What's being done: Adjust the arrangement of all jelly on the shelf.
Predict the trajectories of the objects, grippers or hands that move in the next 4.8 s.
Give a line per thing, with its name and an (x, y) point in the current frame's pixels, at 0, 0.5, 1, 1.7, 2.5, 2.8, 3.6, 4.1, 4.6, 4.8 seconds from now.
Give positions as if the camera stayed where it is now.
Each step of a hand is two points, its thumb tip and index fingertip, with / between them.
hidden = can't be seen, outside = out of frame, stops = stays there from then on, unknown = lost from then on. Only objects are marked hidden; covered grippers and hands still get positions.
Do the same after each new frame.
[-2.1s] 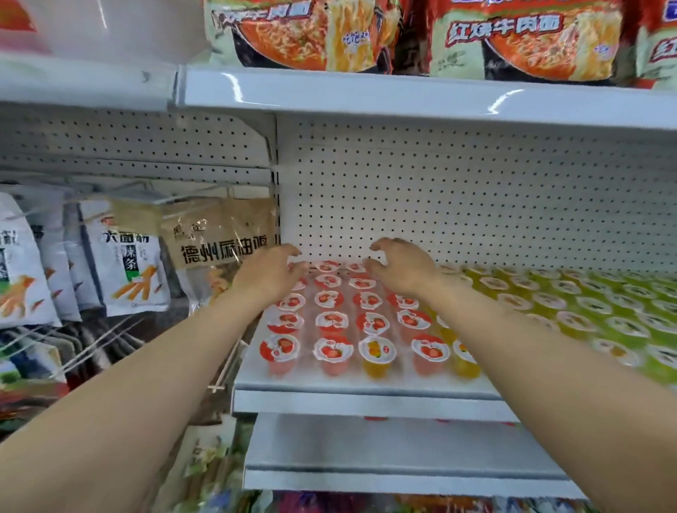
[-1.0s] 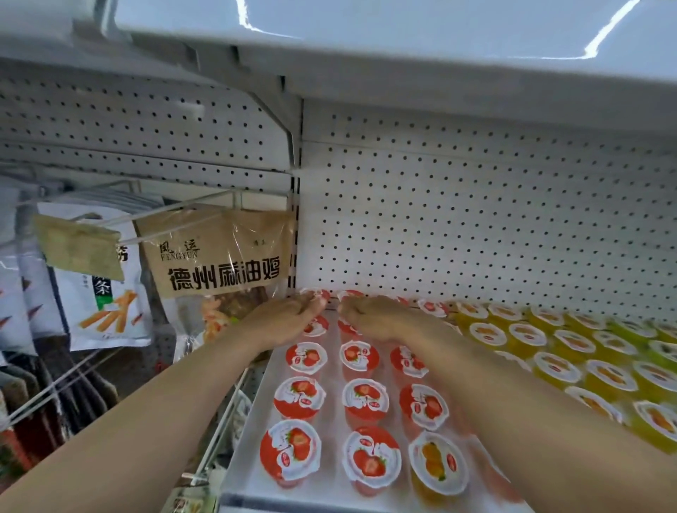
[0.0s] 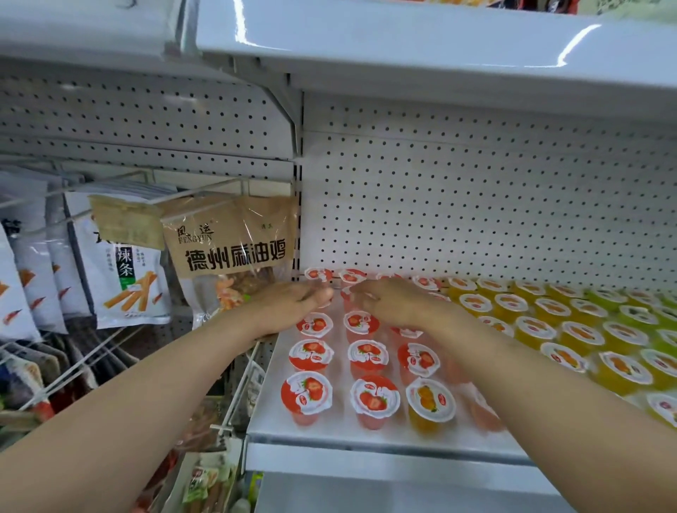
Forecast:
left hand: (334, 290)/(334, 285) (321, 314)/(317, 295) (329, 304)/(319, 288) (333, 314)/(315, 299) (333, 331)/(318, 306) (332, 330)/(311, 300) (329, 358)/(308, 341) (333, 395)/(301, 366) (318, 417)/(302, 375) (323, 408)/(305, 353)
right hand: (350, 296)/(348, 292) (352, 324)/(360, 312) (347, 298)/(354, 294) (351, 317)/(359, 310) (354, 325)/(360, 315) (359, 343)/(371, 331) (357, 357)/(370, 348) (358, 409)/(374, 379) (358, 414)/(373, 388) (360, 395)/(374, 362)

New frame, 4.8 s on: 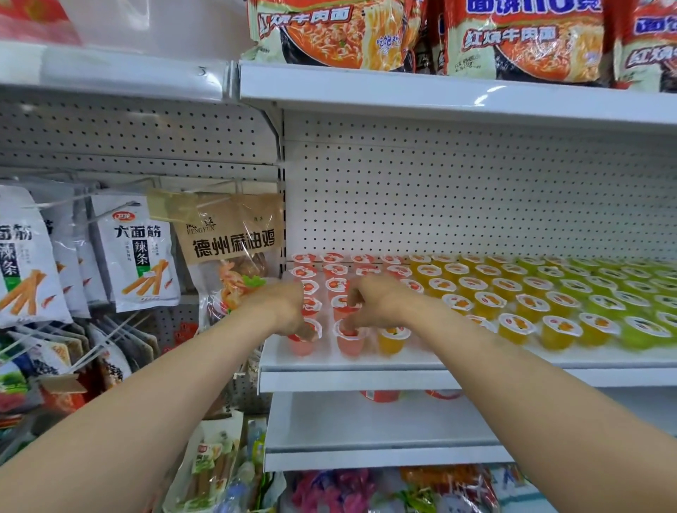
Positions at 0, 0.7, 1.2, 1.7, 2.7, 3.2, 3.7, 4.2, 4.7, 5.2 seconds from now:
left hand: (316, 337)/(300, 304) (395, 235)/(371, 223) (375, 254)/(365, 246) (370, 262)/(360, 256) (377, 277)/(363, 271) (387, 277)/(367, 267) (386, 292)/(373, 278) (395, 295)/(376, 280) (394, 308)/(375, 296) (415, 323)/(391, 305)
right hand: (342, 325)/(351, 305) (412, 225)/(416, 214) (399, 252)/(400, 244) (388, 258)/(393, 260) (395, 276)/(400, 269) (400, 276)/(406, 267) (401, 290)/(405, 279) (408, 295)/(414, 283) (417, 305)/(419, 296) (427, 321)/(435, 305)

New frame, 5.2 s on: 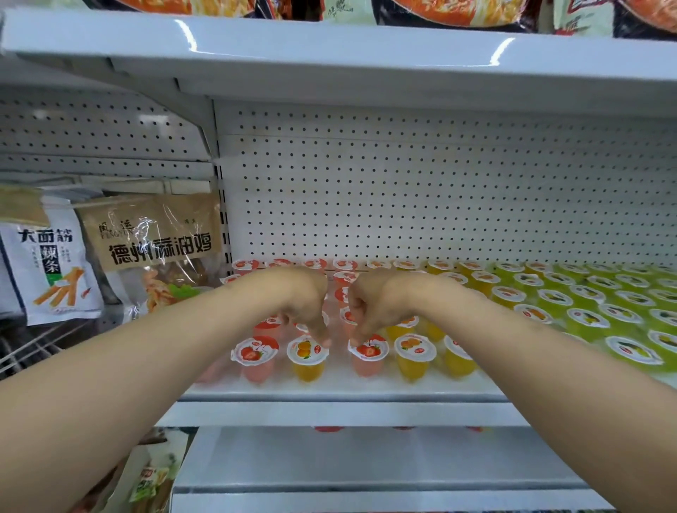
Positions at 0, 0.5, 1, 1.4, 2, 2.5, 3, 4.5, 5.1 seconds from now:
left hand: (333, 344)/(310, 321) (323, 359)/(305, 334) (331, 347)/(307, 324) (381, 237)/(354, 226) (391, 261)/(373, 256) (387, 270)/(378, 257) (399, 281)/(379, 271) (413, 299)/(393, 279) (418, 325)/(403, 304)
right hand: (349, 342)/(361, 321) (354, 365)/(358, 337) (350, 351)/(355, 322) (393, 233)/(405, 218) (407, 257)/(410, 250) (401, 263)/(407, 258) (410, 278)/(419, 269) (424, 292)/(431, 281) (440, 323)/(444, 310)

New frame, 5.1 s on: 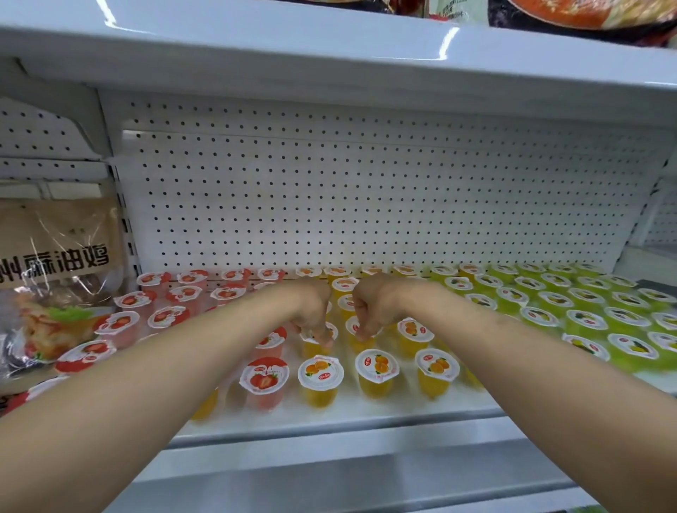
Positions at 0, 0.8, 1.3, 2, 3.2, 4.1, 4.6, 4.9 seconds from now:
left hand: (334, 342)/(322, 318) (343, 390)/(326, 348) (342, 395)/(323, 355) (392, 236)/(361, 225) (381, 277)/(366, 258) (397, 284)/(377, 275) (394, 289)/(378, 272) (410, 290)/(386, 278)
right hand: (357, 339)/(364, 324) (361, 386)/(375, 358) (371, 385)/(370, 354) (399, 227)/(409, 213) (402, 269)/(411, 262) (408, 283)/(416, 271) (411, 286)/(415, 275) (422, 291)/(420, 271)

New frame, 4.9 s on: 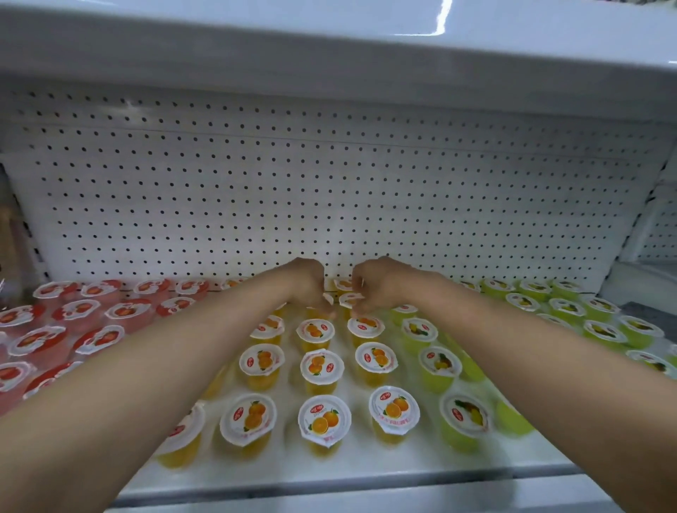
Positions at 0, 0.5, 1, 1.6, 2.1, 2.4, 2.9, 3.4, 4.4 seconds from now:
left hand: (337, 313)/(314, 297) (333, 338)/(315, 316) (337, 336)/(319, 306) (344, 372)/(322, 345) (349, 367)/(326, 334) (357, 429)/(317, 393) (339, 438)/(315, 394) (370, 320)/(336, 290) (418, 281)/(391, 268)
right hand: (350, 315)/(356, 289) (357, 337)/(359, 307) (355, 331)/(362, 305) (367, 373)/(374, 343) (366, 374)/(375, 339) (372, 425)/(384, 378) (378, 433)/(378, 385) (382, 318)/(395, 278) (433, 276)/(436, 258)

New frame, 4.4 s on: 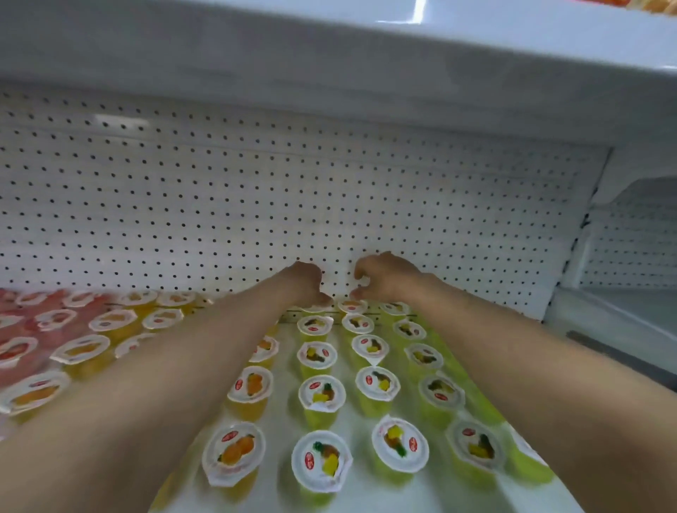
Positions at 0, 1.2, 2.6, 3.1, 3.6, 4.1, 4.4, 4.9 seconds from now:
left hand: (334, 300)/(310, 286) (334, 319)/(309, 287) (342, 357)/(314, 328) (346, 403)/(319, 371) (344, 403)/(322, 361) (350, 399)/(322, 355) (358, 481)/(327, 404) (356, 477)/(323, 417)
right hand: (349, 295)/(359, 276) (347, 323)/(371, 312) (355, 352)/(372, 333) (360, 391)/(388, 372) (368, 400)/(388, 374) (370, 411)/(390, 370) (380, 470)/(390, 398) (386, 490)/(386, 406)

